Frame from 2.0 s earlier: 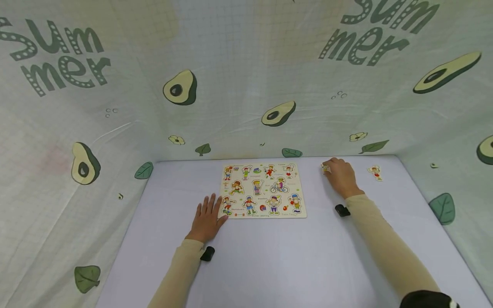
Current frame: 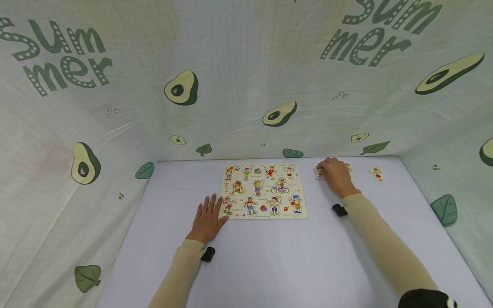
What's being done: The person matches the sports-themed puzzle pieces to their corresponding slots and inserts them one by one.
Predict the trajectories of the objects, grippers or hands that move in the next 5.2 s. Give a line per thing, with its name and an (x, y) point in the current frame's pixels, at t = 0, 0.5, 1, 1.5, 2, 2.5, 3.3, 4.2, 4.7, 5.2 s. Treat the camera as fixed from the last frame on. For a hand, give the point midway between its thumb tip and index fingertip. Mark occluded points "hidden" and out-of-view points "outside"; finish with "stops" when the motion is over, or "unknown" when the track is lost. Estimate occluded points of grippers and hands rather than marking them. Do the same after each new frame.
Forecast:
puzzle piece of child in pink with raised arm: (320, 172) (308, 172) (292, 174) (274, 173) (262, 174) (253, 172) (247, 171) stops
right hand: (323, 170) (309, 171) (292, 174) (276, 175) (262, 176) (252, 174) (246, 171) stops

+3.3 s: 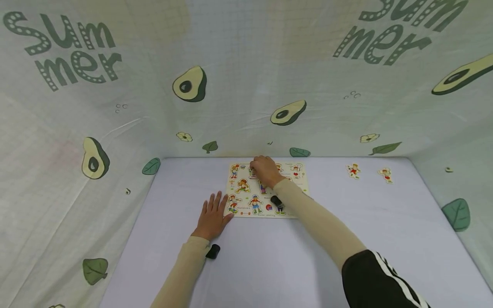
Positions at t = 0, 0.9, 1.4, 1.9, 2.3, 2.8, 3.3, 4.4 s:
right hand: (252, 171) (251, 171) (251, 172) (250, 172) (250, 172) (260, 169) (288, 166) (344, 171)

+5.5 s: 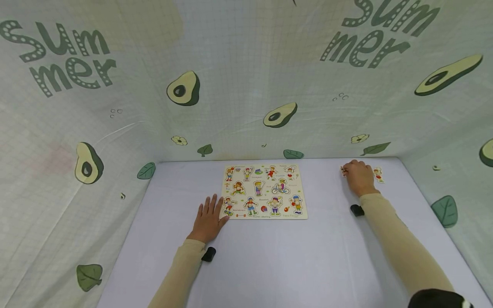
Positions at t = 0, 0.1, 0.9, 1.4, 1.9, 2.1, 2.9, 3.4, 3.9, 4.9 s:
puzzle piece of running child in red: (344, 171) (344, 171) (326, 172) (304, 171) (286, 172) (279, 173) (271, 172) stops
right hand: (352, 170) (352, 170) (332, 170) (308, 169) (288, 170) (282, 170) (272, 171) (271, 171) (270, 172) (316, 165)

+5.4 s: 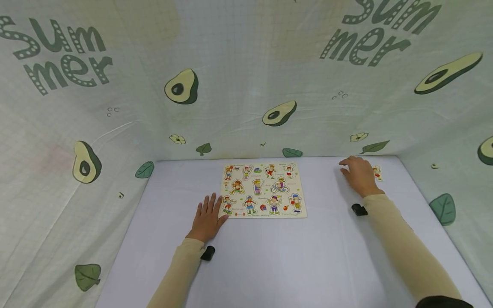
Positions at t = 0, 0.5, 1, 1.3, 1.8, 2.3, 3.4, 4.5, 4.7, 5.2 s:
puzzle piece of standing child in red and yellow: (377, 173) (377, 173) (377, 173) (376, 172) (375, 172) (370, 172) (316, 169) (290, 170) stops
right hand: (346, 168) (368, 170) (381, 173) (385, 175) (382, 173) (378, 171) (320, 168) (293, 169) stops

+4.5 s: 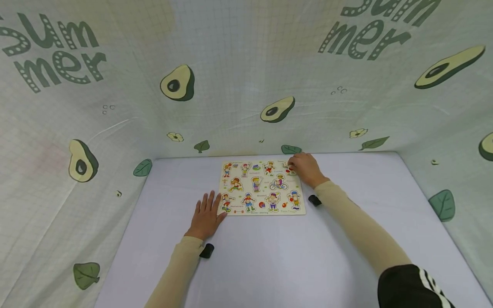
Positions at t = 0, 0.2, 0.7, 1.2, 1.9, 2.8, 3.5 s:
right hand: (292, 167) (290, 168) (289, 167) (289, 169) (288, 169) (306, 168) (336, 173)

